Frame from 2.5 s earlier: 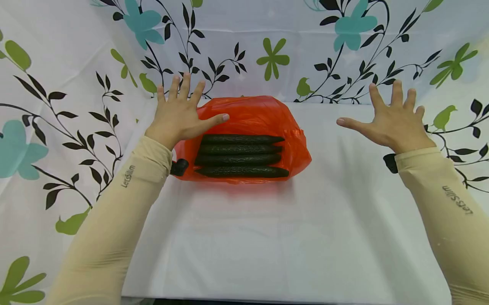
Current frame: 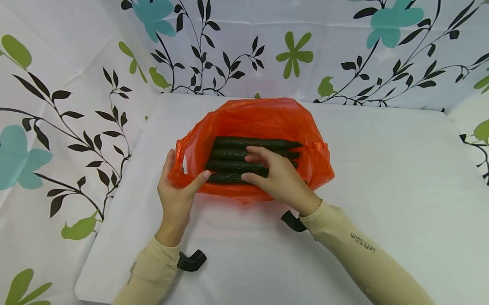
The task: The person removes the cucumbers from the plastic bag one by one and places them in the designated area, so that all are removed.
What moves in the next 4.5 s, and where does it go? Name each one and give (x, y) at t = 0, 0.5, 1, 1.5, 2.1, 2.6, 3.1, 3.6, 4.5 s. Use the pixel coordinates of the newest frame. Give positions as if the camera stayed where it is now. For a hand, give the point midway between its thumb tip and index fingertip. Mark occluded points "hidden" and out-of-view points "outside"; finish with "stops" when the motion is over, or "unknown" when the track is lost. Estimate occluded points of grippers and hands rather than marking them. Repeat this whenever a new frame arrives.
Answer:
dark green cucumber: (246, 178) (250, 178) (249, 179) (249, 177) (249, 175) (246, 169) (248, 156) (346, 96) (437, 88)
right hand: (240, 163) (251, 174) (256, 180) unknown

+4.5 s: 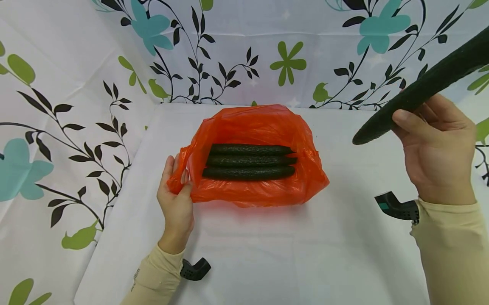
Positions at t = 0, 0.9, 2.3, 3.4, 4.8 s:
dark green cucumber: (420, 91) (381, 128) (371, 150) stops
left hand: (177, 167) (178, 169) (182, 171) stops
right hand: (397, 98) (382, 132) (374, 151) (364, 149) (249, 127)

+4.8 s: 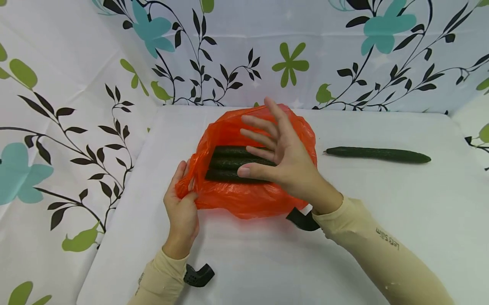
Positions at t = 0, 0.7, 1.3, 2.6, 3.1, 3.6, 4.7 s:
dark green cucumber: (231, 175) (231, 175) (231, 175) (244, 178) (241, 177) (238, 182) hidden
right hand: (249, 131) (238, 167) (243, 177) (252, 179) (254, 182) (253, 185) (251, 179)

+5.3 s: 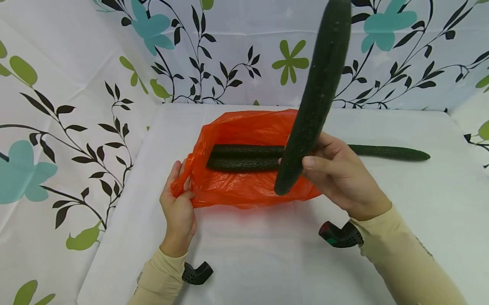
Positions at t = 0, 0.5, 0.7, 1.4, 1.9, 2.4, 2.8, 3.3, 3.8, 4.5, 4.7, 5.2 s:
dark green cucumber: (316, 100) (395, 93) (415, 98) (385, 117) (372, 145) (375, 158) (378, 163) (378, 163) (377, 161) stops
right hand: (292, 148) (355, 122) (379, 115) (386, 131) (382, 150) (383, 162) (381, 165) (380, 163) (379, 163) (367, 154) (361, 150) (325, 139)

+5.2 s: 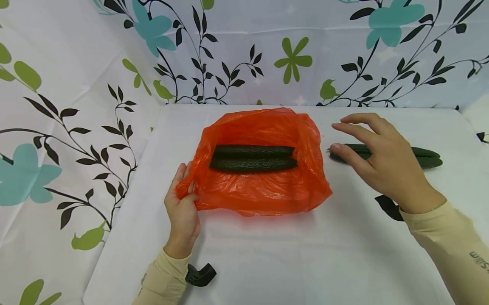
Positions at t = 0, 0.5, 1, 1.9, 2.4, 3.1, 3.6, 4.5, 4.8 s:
dark green cucumber: (253, 164) (253, 164) (253, 164) (253, 164) (253, 164) (251, 167) (250, 168) (243, 180) (237, 183)
right hand: (328, 139) (258, 155) (231, 156) (242, 164) (249, 167) (252, 168) (255, 165) (258, 177) (255, 182)

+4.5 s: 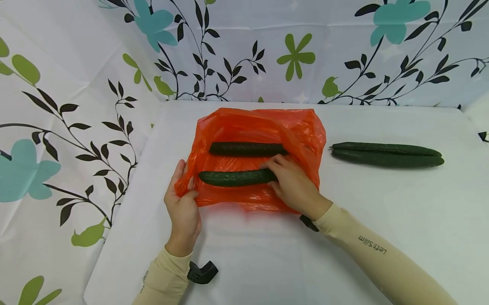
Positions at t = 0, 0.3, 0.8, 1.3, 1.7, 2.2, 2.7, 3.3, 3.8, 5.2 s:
dark green cucumber: (246, 178) (240, 181) (237, 162) (285, 118) (355, 95) (410, 100) (382, 111) (374, 152) (380, 164) (386, 171)
right hand: (260, 175) (257, 180) (254, 177) (269, 164) (307, 145) (353, 135) (367, 144) (377, 157) (386, 167) (390, 173)

